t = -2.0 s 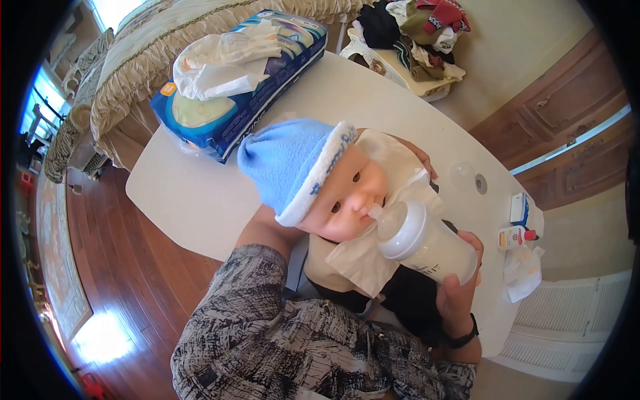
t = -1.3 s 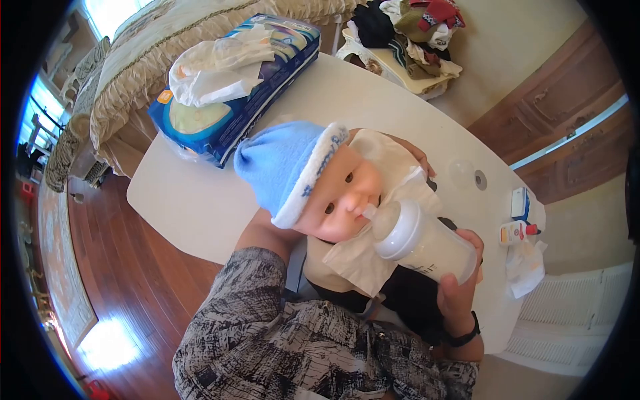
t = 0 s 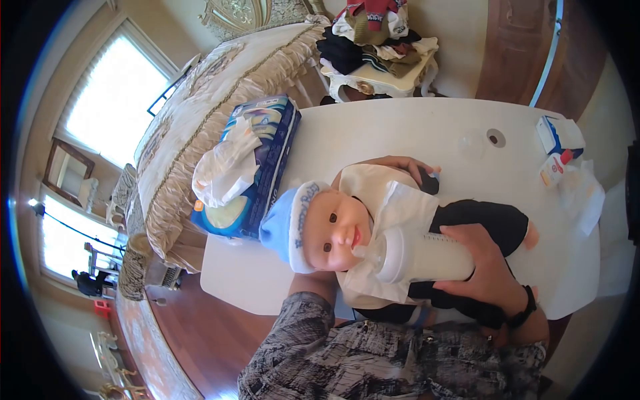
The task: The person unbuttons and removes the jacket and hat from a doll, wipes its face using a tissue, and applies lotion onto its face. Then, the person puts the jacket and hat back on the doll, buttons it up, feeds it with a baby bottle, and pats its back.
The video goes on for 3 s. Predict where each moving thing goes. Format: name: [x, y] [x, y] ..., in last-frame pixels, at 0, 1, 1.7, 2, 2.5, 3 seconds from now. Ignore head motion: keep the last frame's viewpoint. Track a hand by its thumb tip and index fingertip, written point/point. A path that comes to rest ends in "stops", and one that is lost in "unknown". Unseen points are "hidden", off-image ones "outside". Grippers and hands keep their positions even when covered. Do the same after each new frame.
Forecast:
baby doll: [395, 240] [398, 237] [404, 229] [404, 232] [398, 240] [392, 230]
baby bottle: [420, 256] [538, 191] [532, 152] [534, 151] [539, 151] [539, 151]
left hand: [281, 246]/[267, 223] [319, 217]/[304, 202] [327, 214]/[312, 195] [337, 222]/[323, 202] [324, 222]/[312, 206] [311, 207]/[302, 192]
right hand: [440, 285]/[448, 231] [510, 219]/[515, 175] [514, 168]/[530, 145] [515, 170]/[531, 146] [504, 193]/[515, 169] [467, 165]/[459, 136]

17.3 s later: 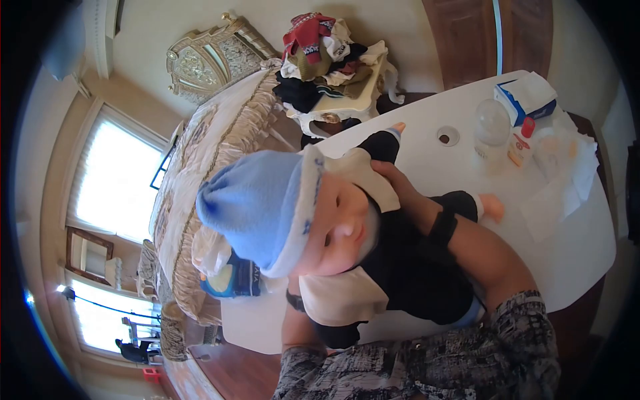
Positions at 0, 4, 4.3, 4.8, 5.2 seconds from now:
right hand: [369, 160]/[346, 169] [374, 157]/[349, 163] [377, 156]/[352, 160] [377, 158]/[353, 162] [379, 162]/[362, 163]

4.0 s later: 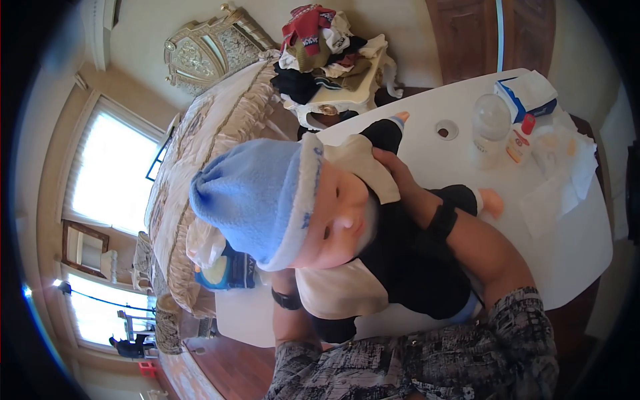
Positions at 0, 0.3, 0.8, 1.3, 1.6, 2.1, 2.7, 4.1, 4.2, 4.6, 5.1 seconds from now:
baby doll: [370, 240] [367, 241] [370, 240] [366, 246] [367, 240] [359, 244] [348, 250] [348, 250] [348, 251] [348, 253] hidden
right hand: [372, 147]/[347, 154] [375, 147]/[350, 151] [375, 149]/[350, 152] [377, 153]/[359, 154] [372, 148]/[354, 151] [396, 172]/[400, 124] [367, 240]/[370, 174] [369, 240]/[363, 181] [370, 239]/[366, 179] [366, 243]/[358, 183] [375, 176]/[335, 116]

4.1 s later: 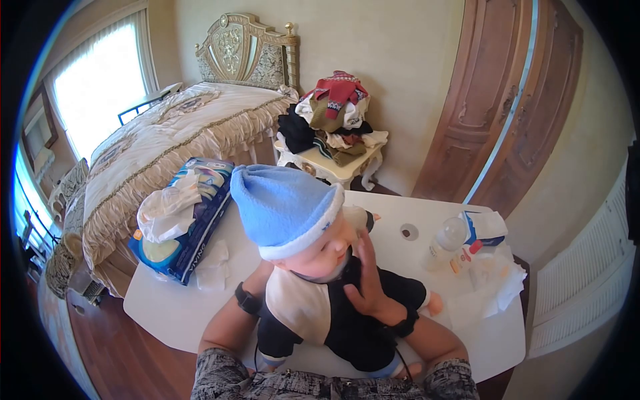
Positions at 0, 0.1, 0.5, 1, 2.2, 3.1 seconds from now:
baby doll: [325, 285] [325, 286] [323, 288] hidden [329, 282] [334, 269]
right hand: [344, 284]/[361, 239] [345, 283]/[364, 239] [340, 285]/[355, 239] [369, 240]/[367, 187] [359, 246]/[357, 225] [356, 235]/[356, 217]

